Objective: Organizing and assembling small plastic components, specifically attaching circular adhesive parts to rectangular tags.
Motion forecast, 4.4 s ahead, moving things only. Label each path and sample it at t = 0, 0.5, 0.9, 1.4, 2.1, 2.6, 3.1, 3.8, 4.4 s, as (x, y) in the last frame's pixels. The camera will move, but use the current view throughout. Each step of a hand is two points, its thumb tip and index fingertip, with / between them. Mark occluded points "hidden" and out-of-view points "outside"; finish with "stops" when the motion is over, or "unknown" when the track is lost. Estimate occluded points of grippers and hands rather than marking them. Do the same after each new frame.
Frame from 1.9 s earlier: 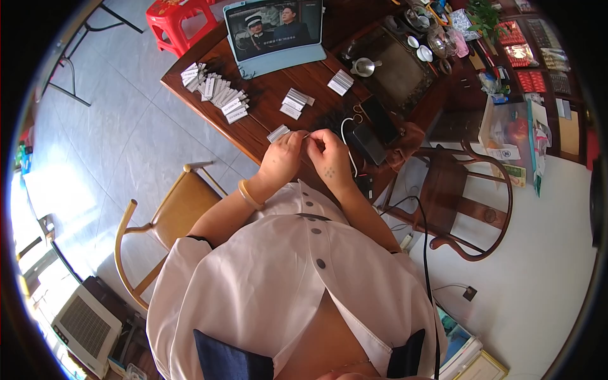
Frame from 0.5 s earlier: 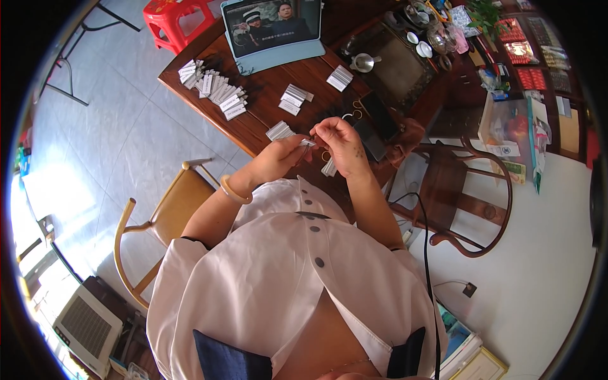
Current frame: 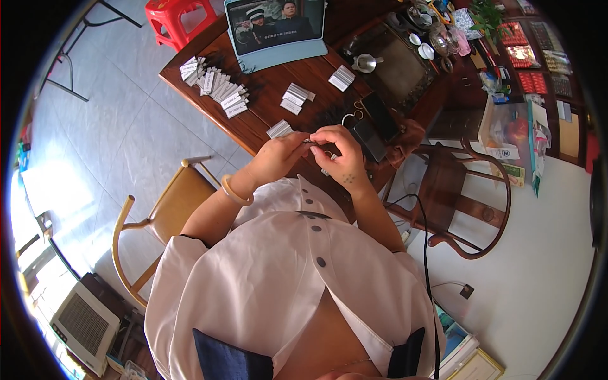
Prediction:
white rectangular tag: (309, 141) (308, 138) (306, 143) (307, 149) (308, 148) (307, 146) (309, 148) (311, 150) (308, 154)
thin black string loop: hidden (322, 135) (324, 137) (322, 137) (319, 142) (317, 146) (322, 142) (330, 137) (332, 145)
left hand: (306, 148)/(312, 138) (307, 144)/(309, 136) (305, 139)/(310, 148) (307, 142)/(314, 150) (313, 151)/(316, 156) (309, 149)/(313, 151) (309, 150)/(311, 149) (315, 156)/(314, 152) (311, 161)/(312, 157)
right hand: (316, 146)/(316, 135) (315, 140)/(319, 130) (320, 141)/(323, 125) (320, 143)/(324, 131) (341, 138)/(349, 122) (322, 143)/(316, 137) (329, 135)/(319, 134) (328, 139)/(318, 137) (321, 148)/(322, 147)

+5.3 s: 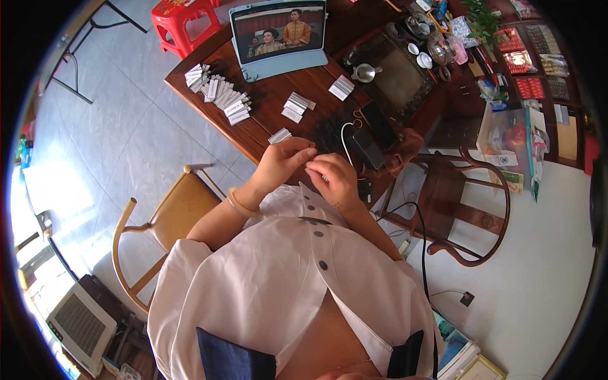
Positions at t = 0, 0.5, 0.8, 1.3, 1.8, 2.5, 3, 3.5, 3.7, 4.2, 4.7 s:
left hand: (308, 152)/(312, 149) (314, 163)/(317, 165) (311, 155)/(313, 156) (306, 149)/(312, 151) (315, 158)/(320, 160) (315, 160)/(319, 164) (308, 158)/(314, 163) (309, 158)/(314, 155) (313, 158)/(316, 155) (311, 160)/(313, 158) (306, 159)/(309, 158)
right hand: (310, 167)/(314, 162) (321, 166)/(323, 160) (314, 164)/(320, 155) (318, 156)/(321, 152) (333, 146)/(335, 143) (322, 157)/(323, 143) (323, 155)/(319, 153) (332, 147)/(327, 143) (327, 149)/(323, 145) (336, 144)/(332, 141) (315, 154)/(309, 152)

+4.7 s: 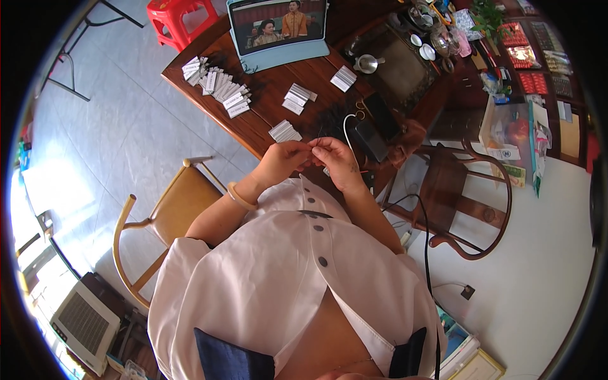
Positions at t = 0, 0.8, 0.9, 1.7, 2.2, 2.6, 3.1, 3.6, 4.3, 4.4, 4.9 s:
white rectangular tag: hidden hidden hidden (294, 142) (285, 150) (285, 149) (287, 144) (304, 151) (303, 143) (302, 144) (300, 147)
left hand: (308, 152)/(311, 151) (260, 118)/(259, 117) (261, 112)/(259, 109) (284, 140)/(284, 136) (288, 142)/(292, 143) (288, 143)/(293, 144) (291, 140)/(295, 142) (312, 157)/(307, 145) (307, 147)/(312, 147) (307, 148)/(313, 149) (303, 150)/(308, 151)
right hand: (317, 147)/(311, 144) (316, 159)/(316, 151) (316, 161)/(317, 152) (288, 155)/(302, 132) (337, 170)/(346, 152) (331, 177)/(342, 161) (333, 175)/(345, 157) (312, 157)/(319, 146) (303, 163)/(310, 137) (302, 165)/(307, 138) (303, 165)/(305, 140)

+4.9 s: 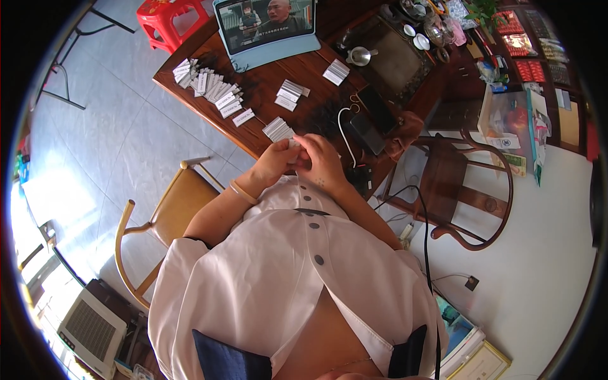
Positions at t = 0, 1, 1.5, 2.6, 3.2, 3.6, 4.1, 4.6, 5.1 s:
white rectangular tag: (294, 143) (272, 140) (289, 133) (279, 124) (285, 123) (297, 127) (299, 132) (302, 136) (304, 141)
left hand: (297, 146)/(302, 148) (280, 143)/(279, 145) (302, 143)/(295, 132) (298, 127)/(290, 125) (298, 127)/(296, 124) (301, 134)/(306, 131) (298, 134)/(301, 123) (295, 133)/(299, 122) (300, 146)/(312, 146)
right hand: (298, 162)/(298, 136) (320, 127)/(322, 126) (304, 138)/(305, 136) (300, 139)/(301, 123) (309, 133)/(313, 132) (306, 131)/(311, 131) (302, 131)/(308, 129) (301, 133)/(307, 129) (311, 133)/(308, 133)

